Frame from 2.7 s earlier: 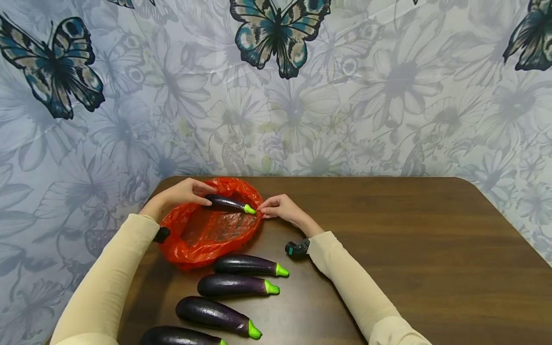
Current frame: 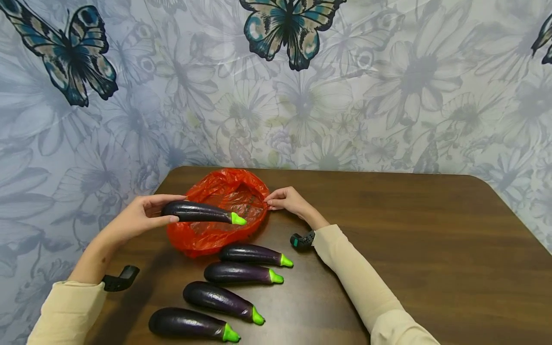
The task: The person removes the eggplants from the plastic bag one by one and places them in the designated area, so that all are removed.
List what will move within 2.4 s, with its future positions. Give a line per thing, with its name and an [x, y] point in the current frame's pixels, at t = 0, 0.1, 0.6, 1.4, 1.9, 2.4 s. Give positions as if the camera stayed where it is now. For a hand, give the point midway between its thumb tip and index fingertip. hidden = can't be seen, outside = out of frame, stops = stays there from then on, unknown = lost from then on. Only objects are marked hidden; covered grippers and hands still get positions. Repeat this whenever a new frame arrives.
purple eggplant with green stem: [203, 213] [200, 222] [181, 267] [159, 265] [157, 263] [161, 265]
left hand: [179, 209] [175, 218] [152, 262] [130, 263] [132, 258] [138, 259]

